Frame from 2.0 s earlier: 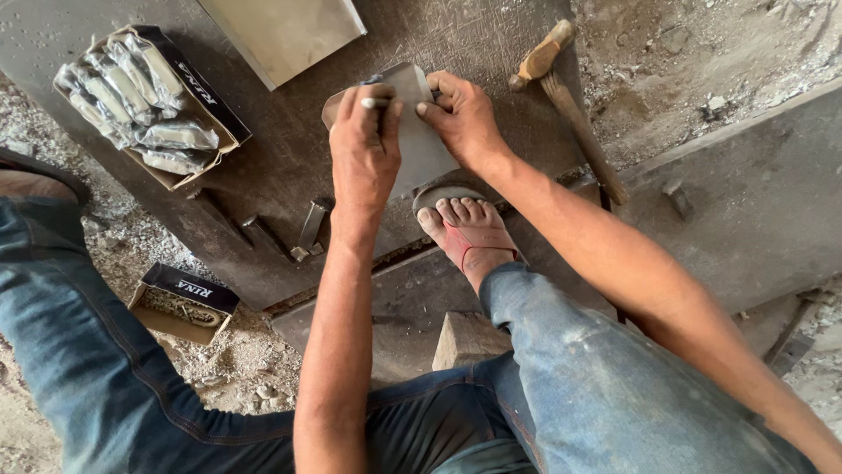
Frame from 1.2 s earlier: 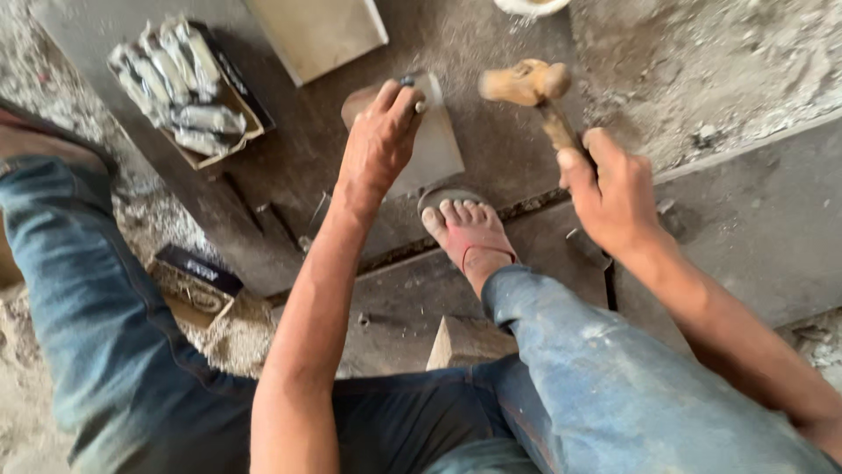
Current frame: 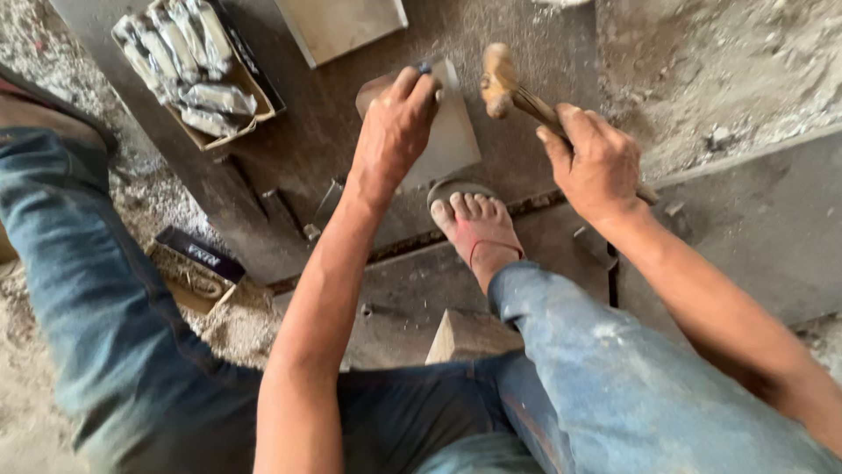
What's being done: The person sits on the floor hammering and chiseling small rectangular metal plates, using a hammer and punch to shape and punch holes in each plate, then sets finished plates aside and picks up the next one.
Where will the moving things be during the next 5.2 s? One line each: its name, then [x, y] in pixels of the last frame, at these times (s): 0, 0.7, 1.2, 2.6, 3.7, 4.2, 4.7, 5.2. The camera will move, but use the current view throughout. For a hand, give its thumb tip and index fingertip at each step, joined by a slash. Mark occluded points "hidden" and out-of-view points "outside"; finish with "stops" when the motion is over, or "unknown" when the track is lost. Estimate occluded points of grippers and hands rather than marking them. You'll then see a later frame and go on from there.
metal plate with square hole: [434, 132] [416, 127] [419, 126] [456, 121] [462, 120] [462, 120] [462, 119] [457, 115]
wooden-handled hammer: [539, 112] [572, 123] [572, 123] [572, 123] [533, 168] [515, 123] [590, 126] [590, 126]
thin steel punch: [437, 95] [321, 120] [363, 102] [424, 97] hidden [442, 96] [435, 98] [367, 135]
left hand: [442, 93]/[440, 84] [327, 89]/[336, 93] [360, 93]/[358, 91] [437, 90]/[430, 82] [444, 96]/[446, 79] [453, 91]/[445, 81] [446, 85]/[442, 77] [393, 146]/[379, 149]
right hand: [540, 135]/[554, 115] [462, 128]/[464, 128] [462, 128]/[467, 132] [497, 130]/[501, 133] [531, 161]/[544, 148] [530, 156]/[553, 155] [500, 139]/[514, 123] [492, 133]/[509, 145]

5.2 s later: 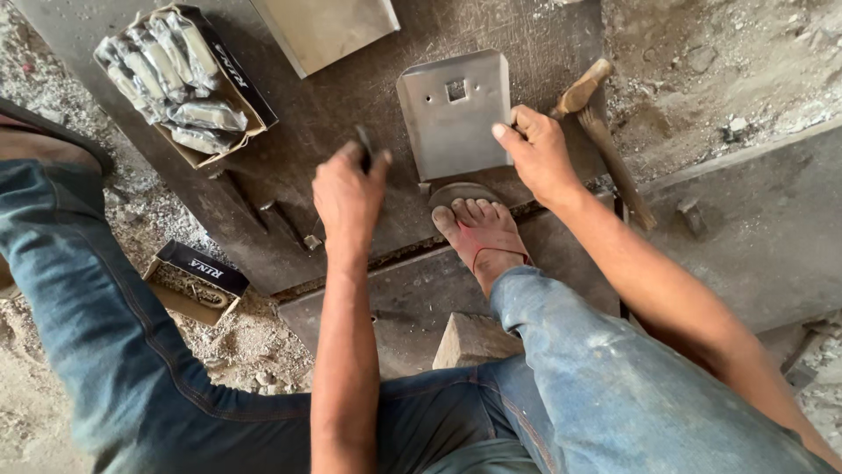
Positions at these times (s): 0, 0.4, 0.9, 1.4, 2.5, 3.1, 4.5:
metal plate with square hole: [457, 116] [389, 46] [318, 23] stops
thin steel punch: [364, 142] [381, 195] stops
rectangular iron block: hidden hidden hidden hidden [364, 372] [284, 457] [455, 79]
left hand: [392, 149]/[378, 152] [351, 141]/[354, 150] [388, 139]/[375, 135] [432, 280]/[417, 262] [408, 367]/[358, 360] [312, 441]/[262, 448] [409, 185]/[380, 199]
right hand: [494, 131]/[512, 142] [451, 64]/[466, 74] [456, 124]/[447, 114] [536, 135]/[527, 128] [579, 134]/[591, 88] [570, 179]/[576, 155] [455, 134]/[494, 62]

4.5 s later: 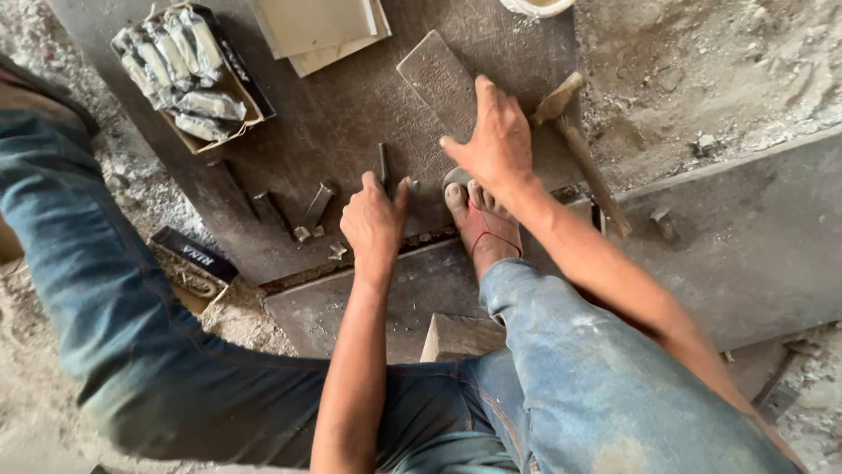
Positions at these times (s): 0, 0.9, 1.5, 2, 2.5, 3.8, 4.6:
rectangular iron block: [445, 90] [417, 101] [448, 87] [455, 97] [467, 116] [462, 99] [444, 140]
left hand: [398, 188]/[371, 201] [381, 202]/[362, 215] [412, 186]/[406, 196] [426, 166]/[422, 149] [459, 150]/[454, 87] [458, 130]/[441, 75] [406, 142]/[422, 173]
right hand: [443, 141]/[480, 75] [403, 163]/[449, 92] [457, 139]/[461, 97] [469, 139]/[455, 123] [491, 111]/[463, 153] [452, 136]/[454, 79] [475, 122]/[460, 143]

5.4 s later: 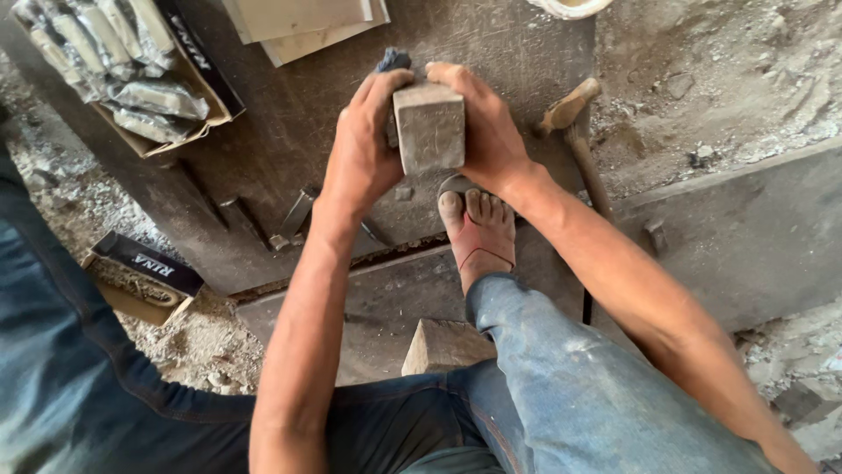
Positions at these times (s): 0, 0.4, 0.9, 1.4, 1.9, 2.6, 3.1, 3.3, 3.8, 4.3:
metal plate with square hole: [297, 16] [297, 16] [297, 16] [297, 16] [297, 16] outside [389, 113] [396, 104] [394, 87] [406, 106]
wooden-handled hammer: [579, 147] [579, 147] [579, 147] [579, 147] [579, 147] [579, 147] [579, 147] [579, 147] [579, 147] [576, 123]
rectangular iron block: [429, 128] [430, 119] [428, 124] [437, 104] [415, 89] [411, 97] hidden hidden hidden [441, 148]
left hand: [439, 140]/[425, 89] [419, 120]/[399, 67] [415, 138]/[398, 79] [384, 154]/[372, 121] [402, 131]/[373, 89] outside [366, 125]/[359, 102] [378, 132]/[361, 123] [377, 104]/[363, 106] [250, 195]/[246, 189]
right hand: [422, 128]/[433, 75] [422, 123]/[426, 68] [419, 132]/[425, 71] [441, 157]/[478, 87] [413, 137]/[452, 96] [395, 166]/[447, 90] [470, 126]/[461, 108] [457, 116]/[450, 103] [455, 106]/[455, 107] [557, 130]/[564, 119]

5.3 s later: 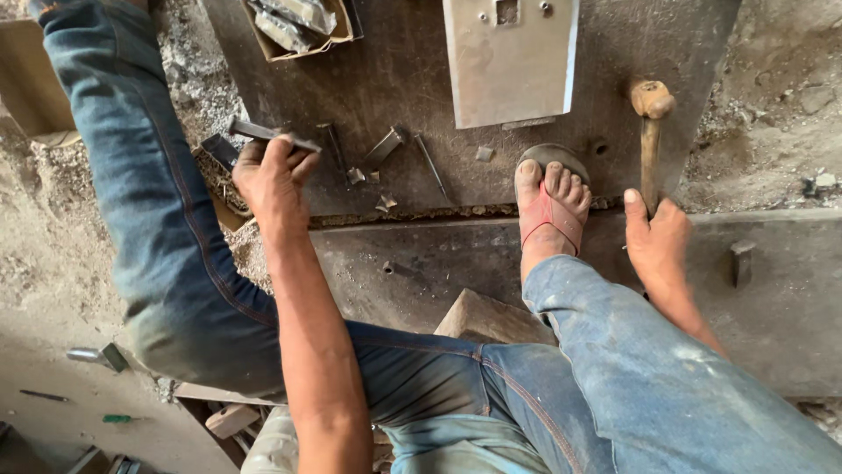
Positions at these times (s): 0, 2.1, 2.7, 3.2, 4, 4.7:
metal plate with square hole: [510, 53] [510, 53] [510, 53] [500, 51] [507, 56] [540, 53]
wooden-handled hammer: [650, 158] [792, 113] [643, 82] [623, 102] [617, 62] [650, 97]
flat steel chisel: [274, 137] hidden outside [433, 71] [435, 68] [473, 55]
right hand: [629, 194]/[647, 211] [681, 124]/[668, 135] [630, 133]/[648, 134] [614, 141]/[626, 166] [591, 89]/[616, 108] [632, 133]/[650, 162]

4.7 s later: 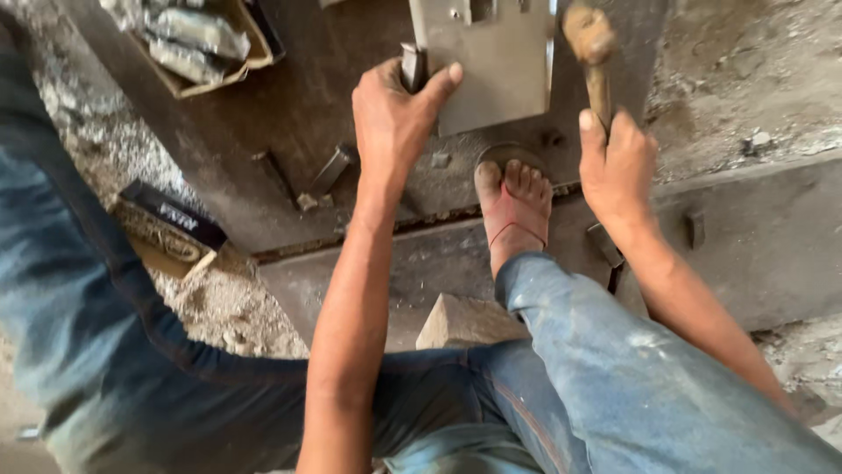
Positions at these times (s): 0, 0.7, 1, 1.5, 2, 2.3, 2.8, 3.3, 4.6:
wooden-handled hammer: [596, 82] [614, 123] [614, 123] [614, 123] [614, 123] [614, 123] [614, 123] [619, 122] [590, 104]
flat steel chisel: [413, 66] [239, 197] [287, 171] [404, 165] [404, 166] [410, 175] [373, 167] [369, 13] hidden
short dark metal bar: [276, 178] [276, 178] [293, 199] [400, 203] [406, 199] [450, 185] [635, 269] hidden hidden
left hand: [439, 80]/[415, 102] [273, 166]/[259, 193] [281, 161]/[302, 176] [376, 158]/[405, 159] [384, 159]/[411, 157] [431, 184]/[437, 190] [387, 164]/[387, 151] [388, 37]/[364, 5] [469, 26]/outside
right hand: [582, 116]/[601, 141] [565, 93]/[578, 78] [502, 129]/[497, 129] [460, 193]/[443, 184] [463, 199]/[445, 184] [466, 214]/[460, 218] [634, 293]/[633, 298] [601, 207]/[625, 183] [560, 116]/[578, 116]

